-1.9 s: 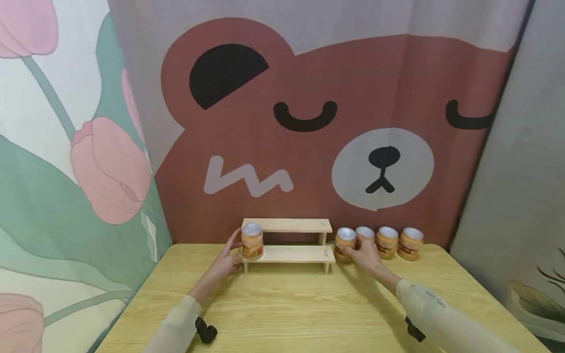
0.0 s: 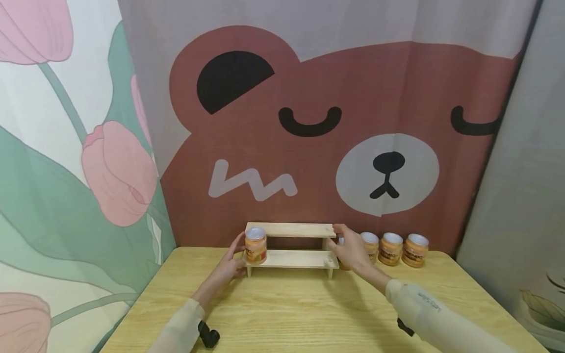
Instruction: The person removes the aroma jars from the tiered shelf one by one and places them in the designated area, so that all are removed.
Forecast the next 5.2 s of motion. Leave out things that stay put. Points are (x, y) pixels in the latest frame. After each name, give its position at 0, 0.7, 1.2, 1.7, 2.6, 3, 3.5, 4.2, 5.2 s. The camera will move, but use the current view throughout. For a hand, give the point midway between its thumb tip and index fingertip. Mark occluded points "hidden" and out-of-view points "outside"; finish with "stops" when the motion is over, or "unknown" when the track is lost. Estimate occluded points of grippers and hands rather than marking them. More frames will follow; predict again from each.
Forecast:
orange aroma jar: (256, 245) (256, 245) (256, 245) (256, 244) (256, 245) (258, 245) (266, 248) (290, 253) (346, 254)
right hand: (332, 234) (292, 237) (274, 243) (262, 246) (258, 244) (258, 244) (267, 249) (293, 253) (347, 256)

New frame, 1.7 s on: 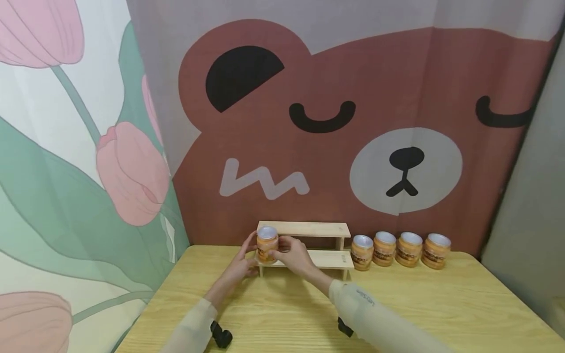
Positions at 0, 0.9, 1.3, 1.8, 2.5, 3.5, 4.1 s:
orange aroma jar: (267, 244) (267, 244) (269, 245) (278, 249) (303, 254) (361, 255) (377, 263)
right hand: (273, 247) (270, 244) (270, 244) (279, 249) (305, 254) (362, 258) (380, 263)

